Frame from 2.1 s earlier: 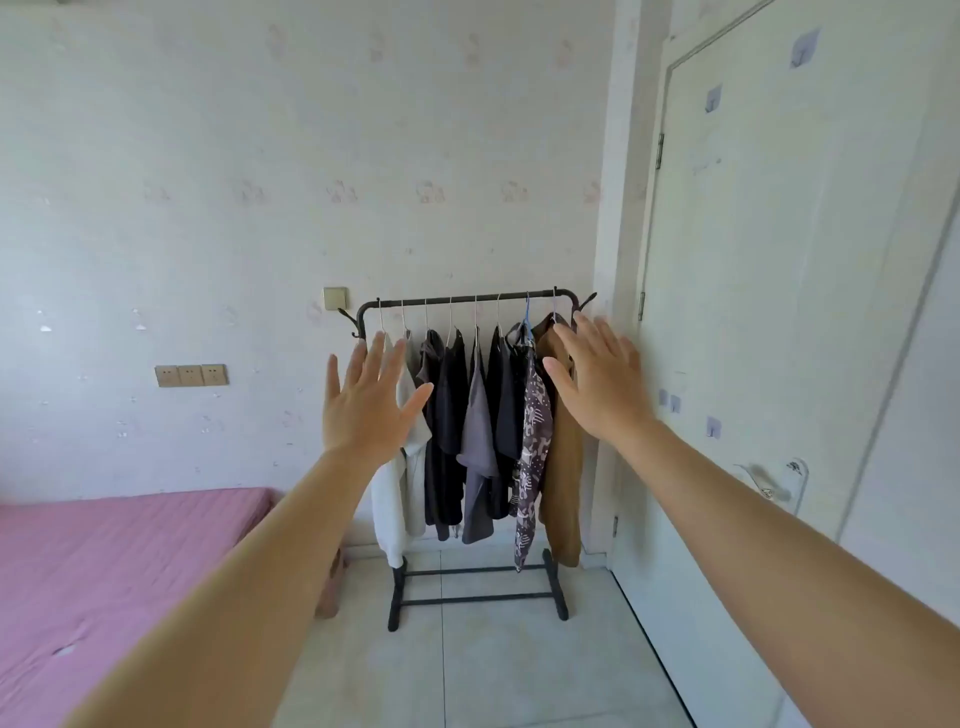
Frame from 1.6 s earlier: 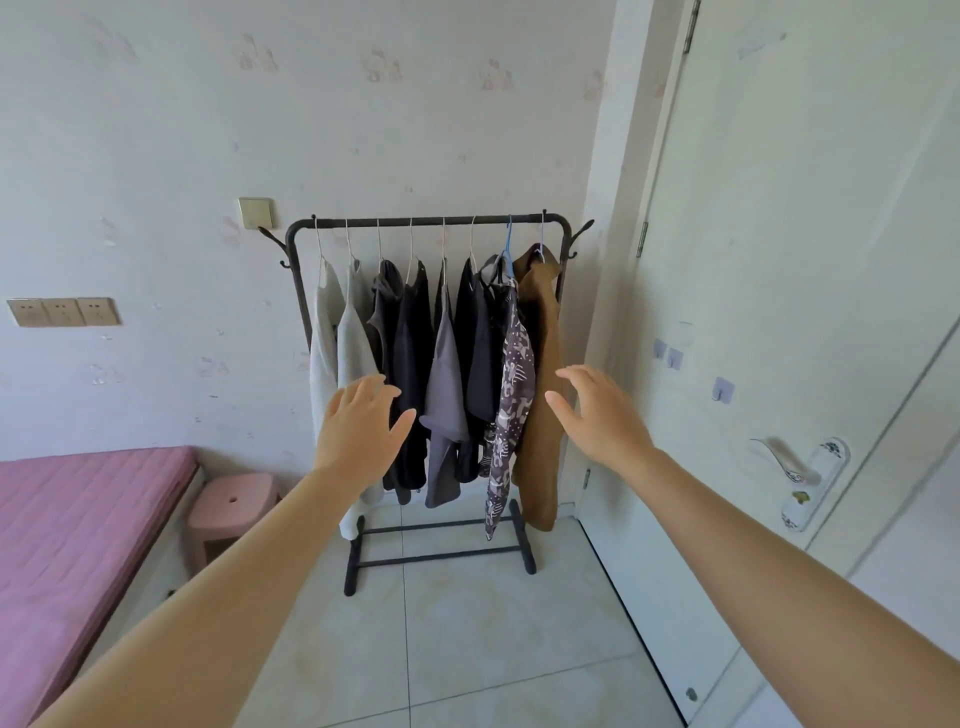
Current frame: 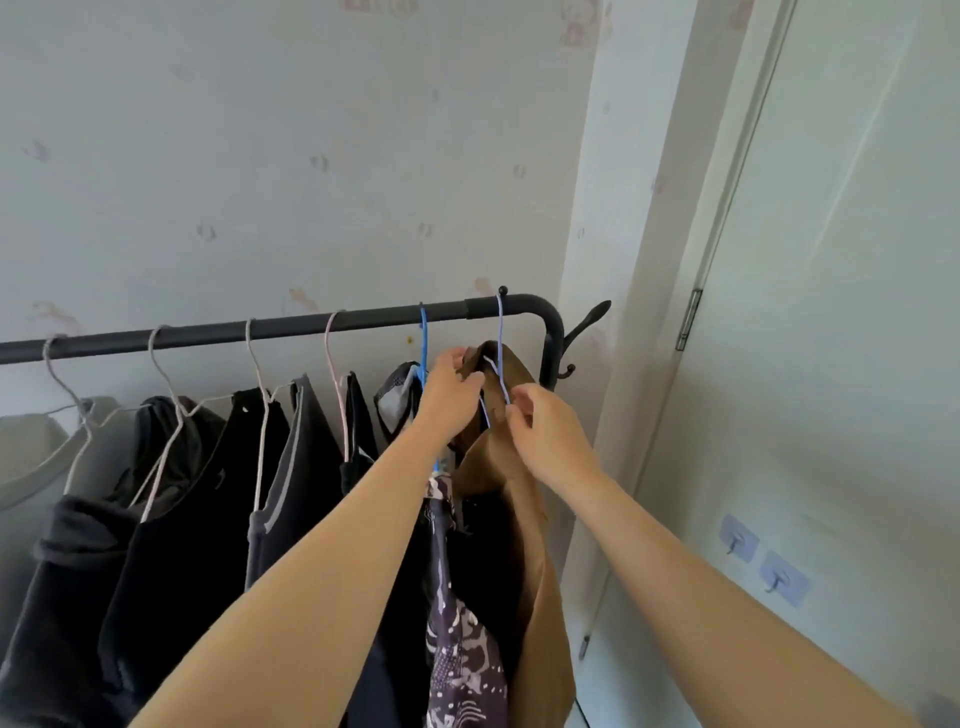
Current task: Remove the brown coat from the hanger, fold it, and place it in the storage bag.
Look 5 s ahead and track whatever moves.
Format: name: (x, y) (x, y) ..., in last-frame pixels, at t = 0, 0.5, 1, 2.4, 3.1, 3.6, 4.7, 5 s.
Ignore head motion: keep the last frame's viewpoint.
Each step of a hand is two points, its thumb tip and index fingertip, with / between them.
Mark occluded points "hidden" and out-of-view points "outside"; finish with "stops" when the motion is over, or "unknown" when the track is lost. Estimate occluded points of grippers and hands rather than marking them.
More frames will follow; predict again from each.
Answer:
brown zip-up coat: (525, 555) (517, 546) (531, 538) outside (505, 691) (484, 645) outside outside
lavender wire hanger: (499, 383) (487, 375) (490, 361) (695, 688) (606, 448) (521, 418) (508, 438) hidden
left hand: (477, 373)/(465, 348) (467, 376)/(463, 378) (458, 354)/(460, 356) (475, 536)/(473, 577) (472, 534)/(490, 541) (438, 501)/(458, 517) outside outside
right hand: (509, 403)/(507, 392) (495, 379)/(493, 396) (506, 362)/(503, 387) (730, 635)/(761, 687) (609, 375)/(633, 416) (503, 410)/(513, 385) outside outside

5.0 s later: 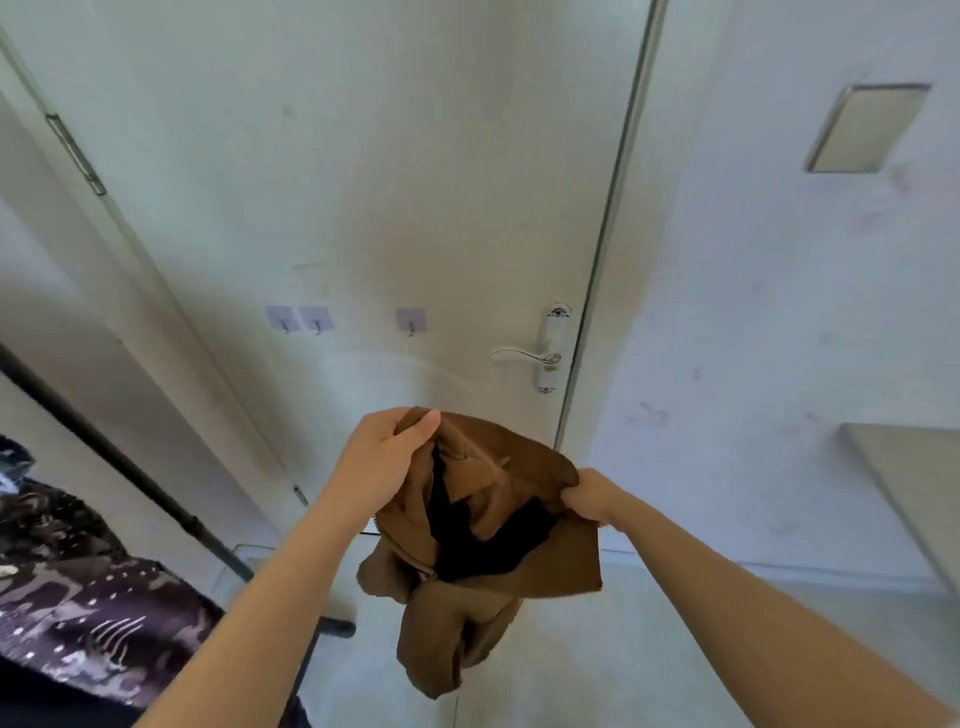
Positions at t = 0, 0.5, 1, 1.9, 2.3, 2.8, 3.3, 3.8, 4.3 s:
brown zip-up coat: (473, 540) outside outside outside outside outside outside outside outside
left hand: (435, 408)/(451, 432) (842, 539)/(850, 566) outside outside outside outside outside outside outside
right hand: (568, 497)/(564, 506) outside unknown

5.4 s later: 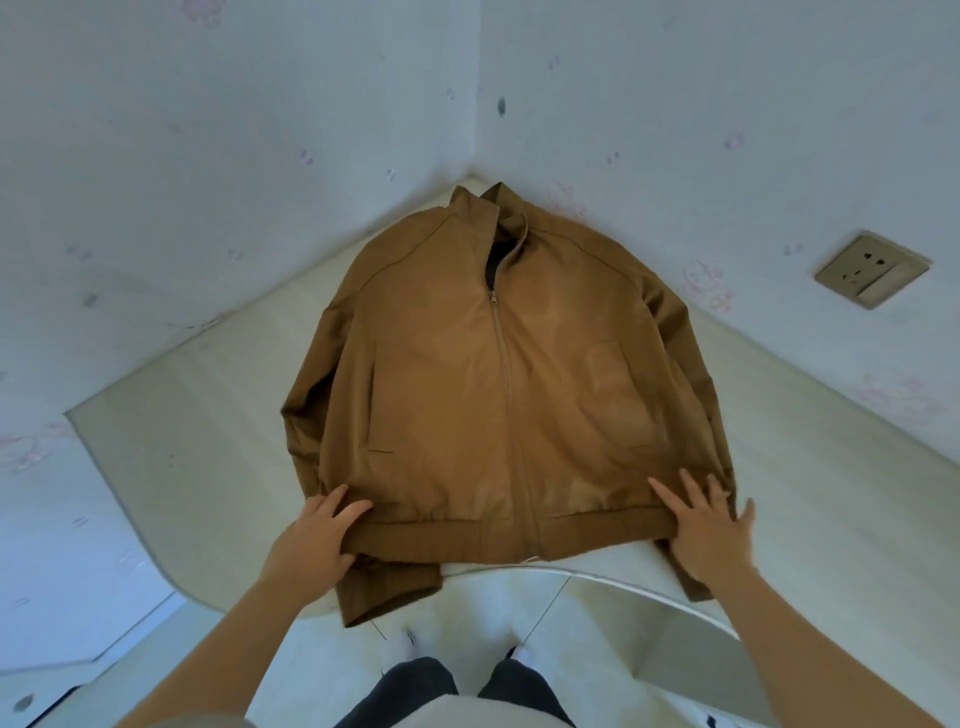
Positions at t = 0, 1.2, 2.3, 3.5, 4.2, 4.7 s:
brown zip-up coat: (507, 393) (450, 380) (423, 338) (354, 324) (313, 319) (469, 366)
left hand: (366, 546)/(375, 492) (214, 431)/(220, 444) (85, 512)/(82, 495) outside (185, 238)/(190, 208) (371, 355)/(364, 327)
right hand: (669, 524)/(655, 473) (380, 486)/(388, 443) (248, 365)/(250, 355) (208, 391)/(213, 366) (222, 235)/(210, 232) (503, 300)/(516, 314)

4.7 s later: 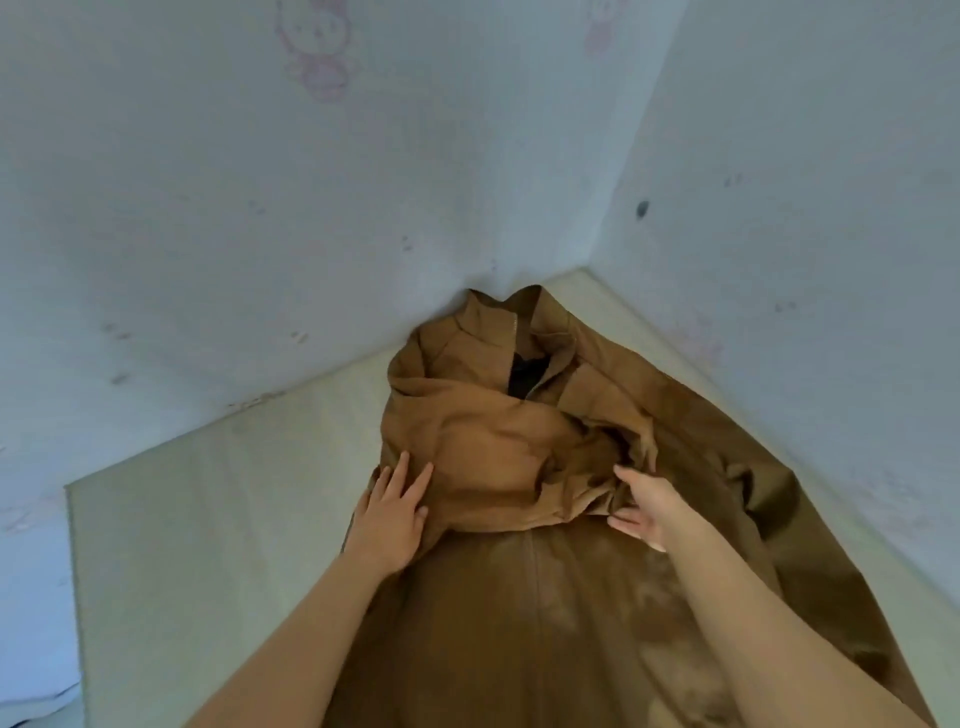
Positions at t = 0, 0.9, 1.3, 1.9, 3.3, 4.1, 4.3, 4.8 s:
brown zip-up coat: (547, 548) (543, 500) (544, 476) (559, 492) (570, 491) (554, 488) (546, 480) (540, 478)
left hand: (428, 499)/(427, 457) (391, 377)/(435, 355) (431, 373)/(419, 358) (534, 464)/(534, 425) (576, 436)/(555, 394) (474, 398)/(461, 377) (408, 378)/(423, 348) (399, 347)/(410, 338)
right hand: (609, 467)/(617, 478) (540, 409)/(556, 385) (616, 357)/(625, 369) (577, 457)/(566, 431) (760, 413)/(746, 421) (574, 425)/(566, 402) (594, 378)/(592, 369) (587, 370)/(592, 379)

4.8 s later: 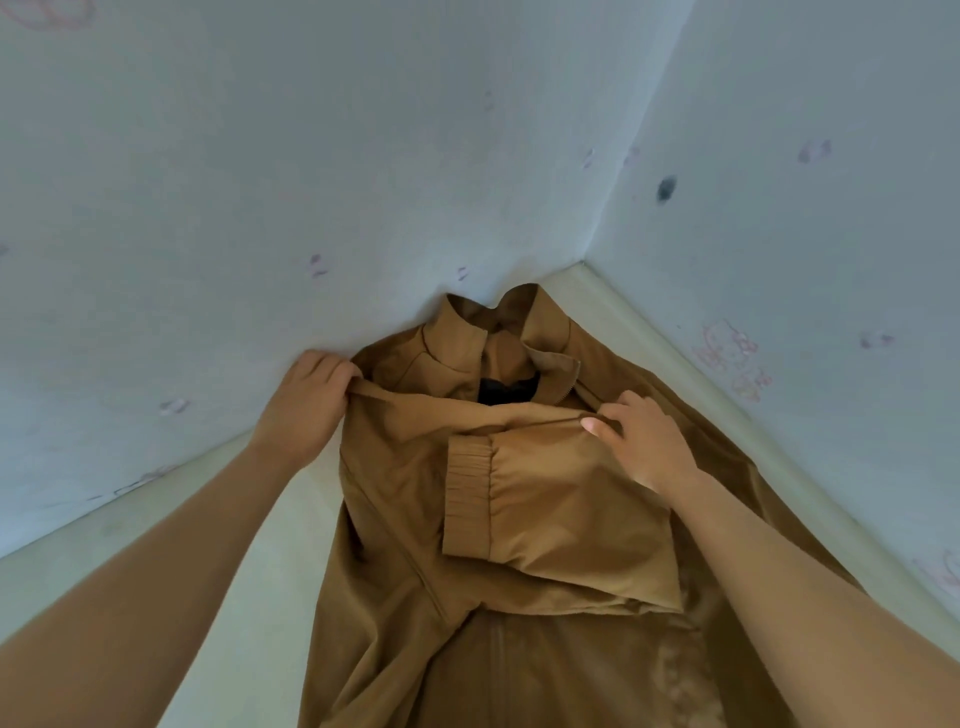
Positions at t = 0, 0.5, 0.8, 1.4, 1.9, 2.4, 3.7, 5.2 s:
brown zip-up coat: (525, 578) (542, 590) (549, 605) (545, 649) outside outside outside (512, 608)
left hand: (332, 394)/(347, 379) (381, 392)/(405, 345) (455, 552)/(440, 496) (408, 678)/(395, 604) outside outside outside (326, 493)/(335, 458)
right hand: (588, 417)/(594, 424) (626, 433)/(630, 401) (594, 520)/(614, 472) (611, 527)/(621, 482) outside outside (503, 606)/(496, 605) (424, 361)/(433, 337)

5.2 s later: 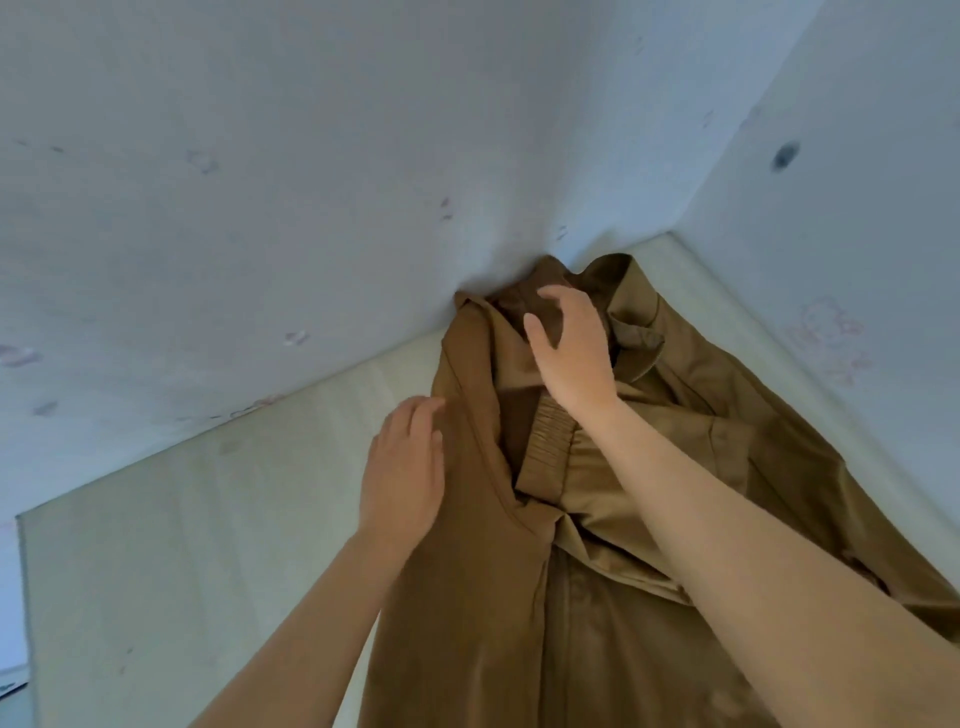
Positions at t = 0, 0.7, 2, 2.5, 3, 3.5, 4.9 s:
brown zip-up coat: (600, 555) (612, 553) (631, 629) (628, 586) (678, 574) (831, 661) outside
left hand: (430, 431)/(438, 400) (475, 300)/(489, 279) (734, 680)/(724, 587) (900, 631)/(881, 567) outside/(927, 548) (870, 529)/(846, 472) (871, 496)/(855, 504)
right hand: (530, 314)/(537, 292) (643, 390)/(651, 370) outside outside outside outside outside

